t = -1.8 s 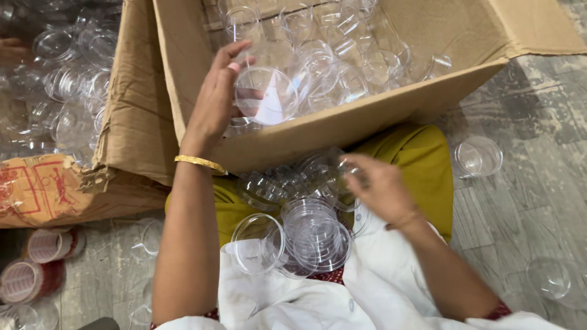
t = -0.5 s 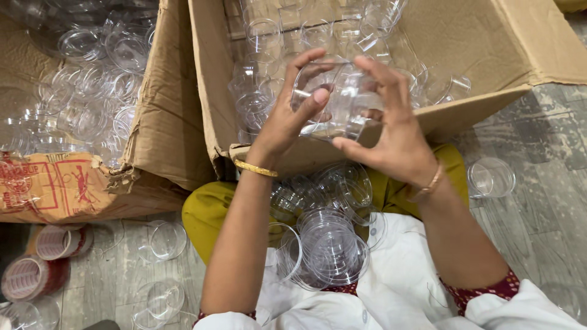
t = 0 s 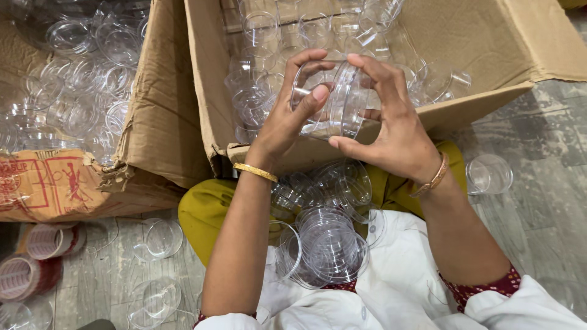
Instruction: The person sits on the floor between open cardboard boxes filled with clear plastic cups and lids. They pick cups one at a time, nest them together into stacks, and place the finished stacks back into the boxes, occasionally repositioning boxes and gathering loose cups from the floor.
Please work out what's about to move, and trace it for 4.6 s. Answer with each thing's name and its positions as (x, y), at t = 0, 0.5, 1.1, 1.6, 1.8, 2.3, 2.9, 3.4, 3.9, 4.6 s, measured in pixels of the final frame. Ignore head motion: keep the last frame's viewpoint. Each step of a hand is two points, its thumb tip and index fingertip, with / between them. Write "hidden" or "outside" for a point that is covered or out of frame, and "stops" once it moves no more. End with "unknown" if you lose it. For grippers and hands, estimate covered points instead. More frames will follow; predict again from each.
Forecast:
clear plastic cup: (319, 97) (320, 99) (519, 164) (493, 167) (491, 168) (513, 170) stops
clear round lid: (349, 99) (348, 98) (533, 163) (502, 164) (501, 165) (520, 168) stops
clear plastic cup: hidden hidden hidden (369, 51) (340, 39) (289, 69) (290, 74) (302, 81) (302, 86) (552, 155)
clear round lid: hidden hidden hidden hidden hidden (347, 183) (322, 78) (329, 79) (330, 86) (574, 152)
left hand: (322, 92)/(319, 54) (315, 89)/(320, 57) (329, 105)/(340, 73) (326, 70)/(313, 72) (282, 56)/(272, 35) (243, 63)/(255, 32) (262, 51)/(278, 30) (283, 57)/(292, 38) (296, 68)/(299, 44) (289, 103)/(278, 73)
right hand: (333, 145)/(353, 59) (326, 144)/(342, 53) (494, 179)/(550, 139) (475, 182)/(502, 150) (476, 184)/(502, 152) (335, 191)/(351, 153) (315, 106)/(330, 72) (315, 118)/(326, 31) (316, 126)/(324, 42) (528, 176)/(581, 123)

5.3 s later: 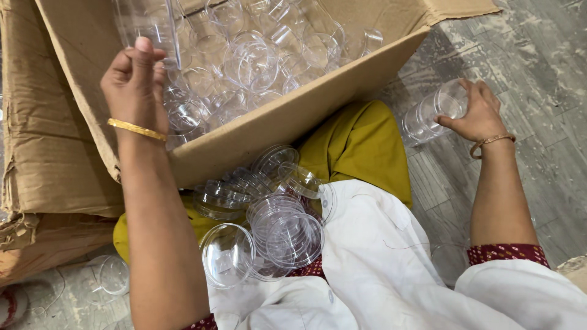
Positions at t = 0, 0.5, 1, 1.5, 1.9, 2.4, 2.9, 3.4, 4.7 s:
clear plastic cup: (448, 104) (461, 99) stops
clear round lid: (456, 98) (469, 95) stops
clear plastic cup: (147, 32) (151, 40) (174, 72) (206, 79) (205, 82) (202, 75) (473, 61) (474, 87) hidden
clear round lid: hidden hidden (230, 44) (233, 67) (228, 75) (226, 68) (507, 52) (484, 81) hidden
left hand: (141, 40)/(150, 56) (88, 55)/(103, 19) (126, 51)/(153, 18) (177, 53)/(186, 42) (179, 53)/(189, 43) (166, 52)/(185, 32) (194, 118)/(187, 97) (185, 134)/(173, 112) (128, 49)/(151, 12)
right hand: (437, 123)/(463, 79) (285, 161)/(279, 143) (248, 50)/(240, 30) (231, 109)/(222, 18) (228, 118)/(205, 32) (227, 118)/(202, 29) (470, 79)/(533, 27) (455, 101)/(489, 68) (278, 19)/outside

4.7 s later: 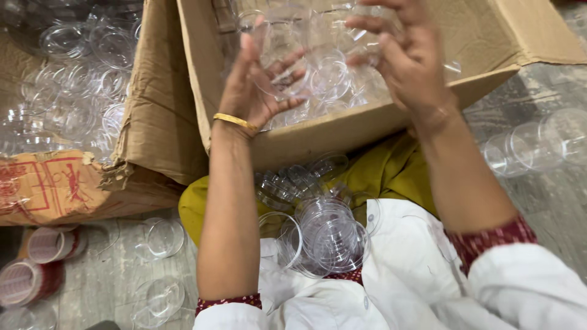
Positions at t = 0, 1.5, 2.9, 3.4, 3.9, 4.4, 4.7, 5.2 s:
clear plastic cup: (283, 55) (289, 87) outside outside outside outside (570, 129) (549, 137)
clear round lid: (369, 41) (311, 84) outside outside outside outside (582, 128) (559, 135)
left hand: (246, 46)/(259, 18) (288, 61)/(283, 52) (283, 130)/(286, 126) (285, 129)/(287, 125) (289, 127)/(294, 114) (287, 126)/(293, 105) stops
right hand: (375, 40)/(367, 7) (313, 119)/(309, 46) (569, 135)/outside (562, 135)/outside outside outside outside (567, 188)/outside

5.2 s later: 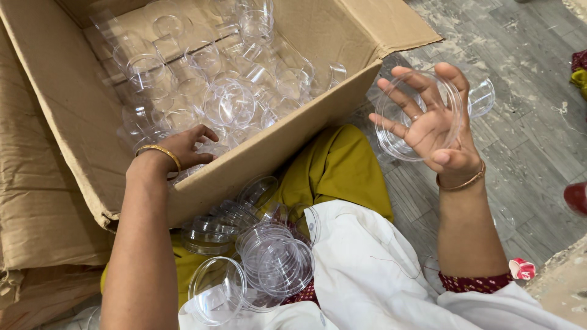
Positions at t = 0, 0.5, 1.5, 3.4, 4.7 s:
clear plastic cup: (408, 128) (408, 128) (408, 128) (408, 128) (448, 44)
clear round lid: (414, 124) (414, 124) (414, 124) (414, 124) (452, 39)
clear plastic cup: (426, 116) (426, 116) (426, 116) (426, 116) (462, 26)
clear round lid: (433, 110) (433, 110) (433, 110) (433, 110) (467, 21)
clear plastic cup: (443, 103) (443, 103) (443, 103) (443, 103) (478, 15)
clear round lid: (450, 97) (450, 97) (450, 97) (450, 97) outside
clear plastic cup: (415, 117) (457, 84) (462, 85) (468, 87) hidden
clear round lid: (422, 114) (473, 82) (472, 78) (477, 83) hidden
short stack of lidded clear cups: (393, 141) (393, 141) (393, 141) (393, 141) (430, 65)
left hand: (211, 160)/(213, 139) (210, 160)/(213, 139) (214, 158)/(214, 137) (210, 159)/(212, 138) (208, 180)/(204, 159)
right hand: (439, 158)/(444, 68) (451, 120)/(476, 43) (454, 113)/(452, 56) (442, 129)/(454, 120) (428, 78)/(435, 75)

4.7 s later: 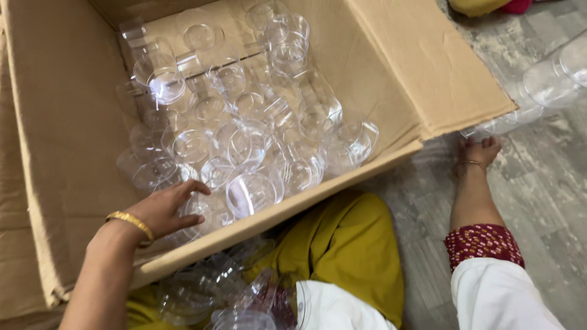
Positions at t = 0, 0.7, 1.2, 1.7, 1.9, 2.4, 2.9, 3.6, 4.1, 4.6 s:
clear plastic cup: (521, 103) (519, 59) (519, 59) hidden hidden hidden hidden hidden hidden hidden
clear round lid: (528, 97) (526, 53) (526, 53) hidden hidden hidden hidden hidden hidden hidden
clear plastic cup: (547, 84) (543, 38) (543, 38) hidden hidden hidden hidden hidden hidden hidden
clear round lid: (555, 79) (552, 31) (552, 31) hidden hidden hidden hidden hidden hidden hidden
clear plastic cup: (571, 66) (566, 19) hidden hidden hidden hidden hidden hidden hidden hidden
short stack of lidded clear cups: (491, 123) (500, 74) (500, 74) hidden hidden hidden hidden hidden hidden hidden
clear plastic cup: hidden hidden (180, 174) (138, 166) (140, 191) (125, 186) (131, 195) (127, 204) (142, 208) (427, 210)
clear round lid: hidden hidden hidden (255, 264) (253, 243) (194, 175) (172, 184) (168, 192) (186, 195) (432, 204)
left hand: (204, 220)/(207, 192) (199, 228)/(216, 205) (211, 186)/(204, 179) (202, 164)/(177, 138) (197, 176)/(165, 109) (189, 176)/(177, 112) (187, 159)/(188, 120) (186, 165)/(191, 125) (185, 171)/(205, 119) (230, 175)/(246, 157)
right hand: (485, 129)/(495, 126) (451, 116)/(444, 112) (369, 211)/(366, 196) (279, 253)/(276, 232) (301, 217)/(301, 200) (224, 179)/(236, 143) (217, 203)/(212, 119) (216, 206)/(201, 127) (229, 215)/(225, 125) (411, 200)/(445, 166)

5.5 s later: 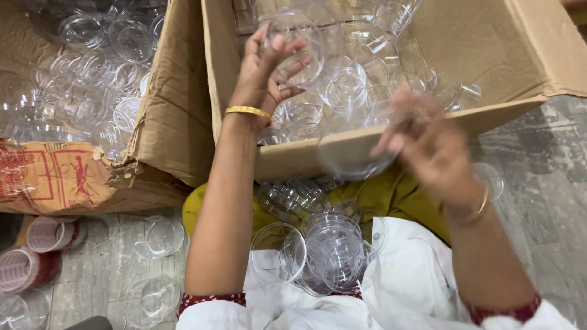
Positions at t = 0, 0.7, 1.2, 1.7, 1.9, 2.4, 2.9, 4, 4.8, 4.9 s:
clear plastic cup: (301, 46) (311, 65) (315, 85) (323, 78) (416, 73) (491, 180) (485, 181) (517, 205) (537, 203) (537, 203)
clear round lid: (358, 145) (355, 64) (342, 85) (349, 78) (444, 74) (502, 179) (494, 179) (532, 206) (551, 203) (551, 203)
clear plastic cup: hidden hidden hidden hidden hidden hidden (328, 91) (309, 55) (295, 61) (294, 67)
left hand: (276, 41)/(270, 24) (308, 72)/(302, 37) (308, 76)/(305, 54) (321, 85)/(313, 44) (329, 84)/(329, 43) (310, 125)/(318, 106) (328, 117)/(327, 112) (283, 51)/(270, 58) (261, 51)/(267, 27) (260, 54)/(264, 28)
right hand: (376, 153)/(371, 122) (339, 110)/(372, 27) (332, 127)/(342, 52) (331, 120)/(345, 42) (408, 122)/(455, 48) (476, 196)/(506, 160) (464, 199)/(489, 159) (487, 216)/(534, 190) (346, 196)/(340, 186) (352, 192)/(352, 184)

